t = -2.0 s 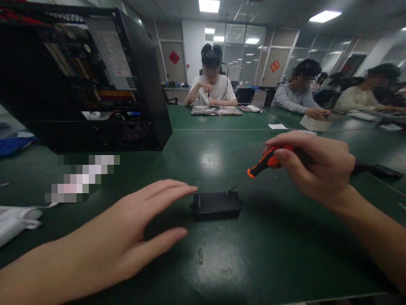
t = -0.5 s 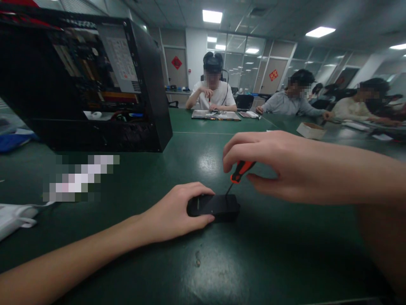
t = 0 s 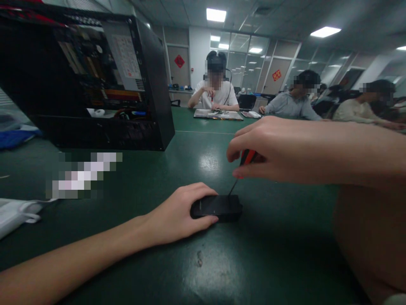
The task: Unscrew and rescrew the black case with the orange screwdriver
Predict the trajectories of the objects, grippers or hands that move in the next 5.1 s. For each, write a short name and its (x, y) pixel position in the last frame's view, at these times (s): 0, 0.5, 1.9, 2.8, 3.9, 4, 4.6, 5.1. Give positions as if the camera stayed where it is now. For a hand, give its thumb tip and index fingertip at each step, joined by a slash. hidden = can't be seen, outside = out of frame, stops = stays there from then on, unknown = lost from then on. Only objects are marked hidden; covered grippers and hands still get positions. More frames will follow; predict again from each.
orange and black screwdriver: (243, 164) hidden (233, 180) (229, 182) (224, 184) (221, 193) (218, 191) (221, 193)

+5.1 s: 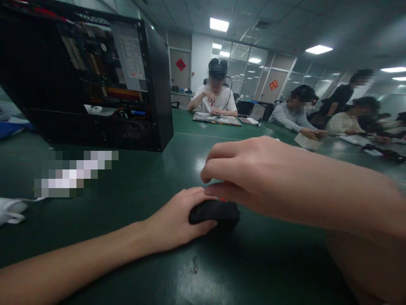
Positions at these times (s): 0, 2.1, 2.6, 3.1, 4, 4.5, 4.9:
orange and black screwdriver: (223, 199) (276, 212) (289, 210) (288, 211) (280, 201) (287, 218) (281, 205)
black case with circuit board: (214, 215) (214, 221) (219, 222) stops
flat black case lid: (214, 209) (214, 216) (219, 218) stops
left hand: (214, 224)/(218, 206) (210, 231)/(217, 212) (234, 236)/(234, 215) stops
right hand: (222, 186)/(222, 196) (287, 216)/(268, 215) (296, 220)/(279, 214) (296, 221)/(279, 215) (276, 214)/(270, 212) (285, 228)/(271, 220) (281, 220)/(273, 218)

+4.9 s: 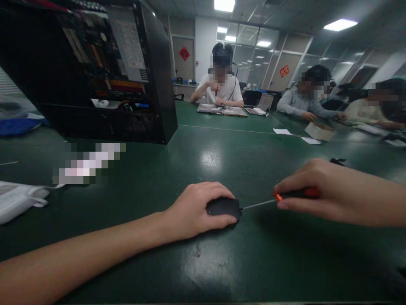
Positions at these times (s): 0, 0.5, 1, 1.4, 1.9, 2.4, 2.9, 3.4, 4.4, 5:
orange and black screwdriver: (285, 196) (287, 212) (283, 207) (270, 206) (267, 196) (262, 196) (252, 197) (242, 196) (230, 194) (251, 194)
left hand: (236, 223)/(235, 203) (236, 224)/(235, 202) (236, 224)/(236, 202) (237, 225)/(236, 202) (227, 226)/(229, 203) (228, 228)/(230, 204) (226, 227)/(228, 202) (219, 222)/(222, 200) (210, 217)/(215, 194) (212, 219)/(217, 196)
right hand: (283, 210)/(276, 209) (296, 216)/(279, 207) (286, 211)/(274, 202) (269, 213)/(263, 213) (270, 205)/(262, 199) (264, 203)/(255, 197) (250, 207)/(247, 203) (242, 203)/(238, 198) (244, 202)/(227, 192) (256, 200)/(241, 191)

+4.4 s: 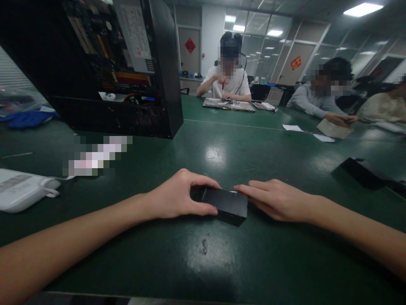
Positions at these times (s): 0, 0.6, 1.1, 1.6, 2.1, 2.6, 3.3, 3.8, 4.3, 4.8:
orange and black screwdriver: (237, 191) (259, 193) (267, 184) (269, 194) (271, 208) (259, 211) (266, 204) (276, 208) (262, 213) (243, 212)
black case with circuit board: (224, 205) (224, 206) (227, 208) (228, 197) (229, 197) (228, 199) (228, 200) (228, 202) stops
flat black case lid: (224, 201) (224, 202) (227, 203) (228, 193) (229, 192) (228, 195) stops
left hand: (217, 215)/(222, 191) (219, 217)/(224, 193) (222, 219)/(225, 195) (230, 205)/(227, 188) (229, 206)/(227, 187) (224, 209)/(227, 188) (226, 211)/(228, 187) stops
right hand: (252, 201)/(234, 189) (265, 199)/(249, 189) (276, 188)/(258, 183) unknown

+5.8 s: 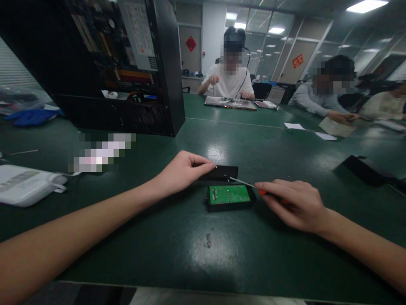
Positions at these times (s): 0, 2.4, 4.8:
orange and black screwdriver: (263, 191) (233, 200) (233, 200)
black case with circuit board: (230, 198) outside hidden
left hand: (217, 166)/(219, 169) (208, 180)/(209, 171) (218, 195)/(231, 195)
right hand: (267, 197)/(255, 187) (396, 176)/outside unknown

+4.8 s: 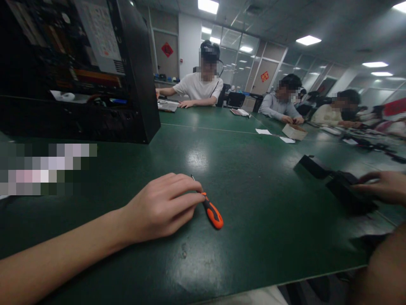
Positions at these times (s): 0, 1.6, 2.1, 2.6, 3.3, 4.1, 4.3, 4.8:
black rectangular case: (313, 167) (313, 167) (313, 167) (313, 167) (314, 167) (229, 175) (223, 181) (225, 181)
left hand: (192, 202)/(205, 201) (191, 202)/(203, 201) (192, 203)/(203, 202) (194, 204)/(205, 203) (195, 205)/(206, 204) (195, 195)/(201, 169) (197, 196)/(203, 169) (205, 185)/(209, 165)

